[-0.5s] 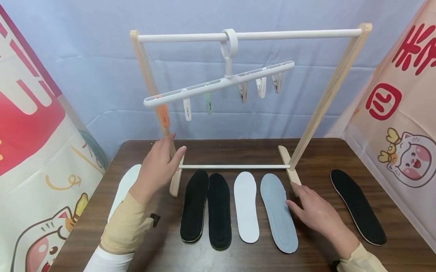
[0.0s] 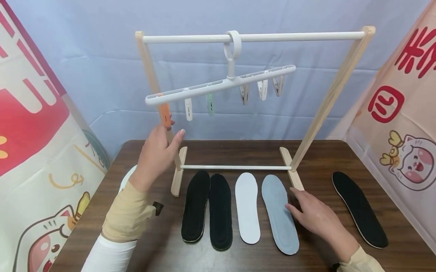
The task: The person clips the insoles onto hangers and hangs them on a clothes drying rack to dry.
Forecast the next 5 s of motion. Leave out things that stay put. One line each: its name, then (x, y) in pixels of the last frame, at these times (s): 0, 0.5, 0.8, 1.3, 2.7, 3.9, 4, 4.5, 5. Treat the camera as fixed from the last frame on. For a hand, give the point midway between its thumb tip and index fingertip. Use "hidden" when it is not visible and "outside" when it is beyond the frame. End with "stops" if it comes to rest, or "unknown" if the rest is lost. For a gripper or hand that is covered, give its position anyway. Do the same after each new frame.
light blue-gray insole: (280, 214) (280, 214) (280, 214) (280, 213) (279, 198) (248, 185) (245, 184) (231, 181) (221, 176)
left hand: (184, 125) (178, 110) (178, 108) (179, 109) (178, 108) (178, 105) stops
right hand: (292, 197) (290, 201) (292, 207) (292, 214) (290, 196) (260, 185) (258, 184) (246, 184) (236, 179)

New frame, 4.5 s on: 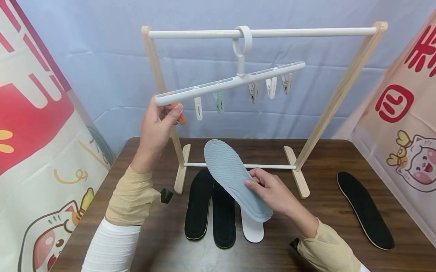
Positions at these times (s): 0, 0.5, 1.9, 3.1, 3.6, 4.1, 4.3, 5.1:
light blue-gray insole: (236, 180) (225, 175) (210, 166) (203, 162) (193, 156) (186, 156) stops
right hand: (250, 182) (241, 177) (226, 170) (218, 168) (221, 174) (232, 178) (236, 178) (250, 185)

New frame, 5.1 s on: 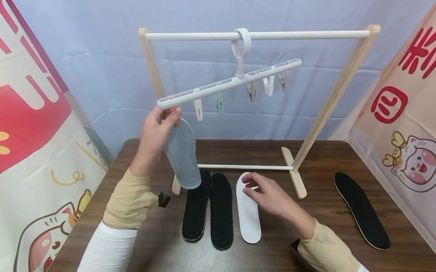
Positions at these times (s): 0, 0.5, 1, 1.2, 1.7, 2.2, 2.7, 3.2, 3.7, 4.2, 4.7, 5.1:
left hand: (183, 106) (184, 107) (183, 107) (183, 107) (184, 108) (175, 119) (170, 126) (172, 131) (180, 133) (191, 131) (198, 126) (201, 121)
right hand: (248, 186) (263, 188) (279, 188) (286, 188) (304, 191) (323, 195) (339, 199) (351, 203) (360, 207) (367, 208) (373, 213) (376, 212)

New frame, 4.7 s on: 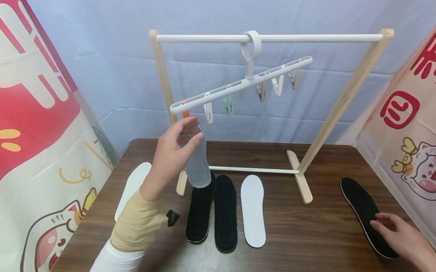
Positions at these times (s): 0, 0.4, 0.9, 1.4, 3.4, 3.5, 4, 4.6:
black insole: (368, 216) (368, 216) (368, 216) (368, 216) (365, 211) (365, 209) (360, 201) (351, 203)
left hand: (206, 127) (209, 123) (211, 119) (215, 113) (220, 100) stops
right hand: (382, 220) (385, 219) (389, 220) (389, 223) (380, 220) (383, 219) (372, 210) (362, 215)

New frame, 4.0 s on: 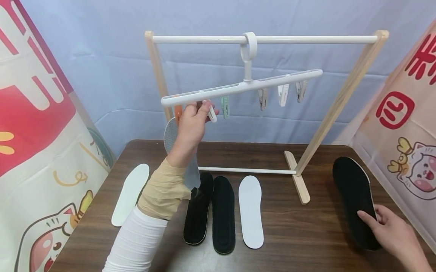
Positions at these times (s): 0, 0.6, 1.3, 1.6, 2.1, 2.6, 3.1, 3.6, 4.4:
black insole: (357, 202) (347, 204) (306, 194) (293, 189) (274, 185) (265, 182) (257, 181) (247, 175) (241, 168)
right hand: (369, 209) (359, 215) (316, 203) (303, 199) (287, 195) (278, 192) (271, 192) (261, 186) (255, 181)

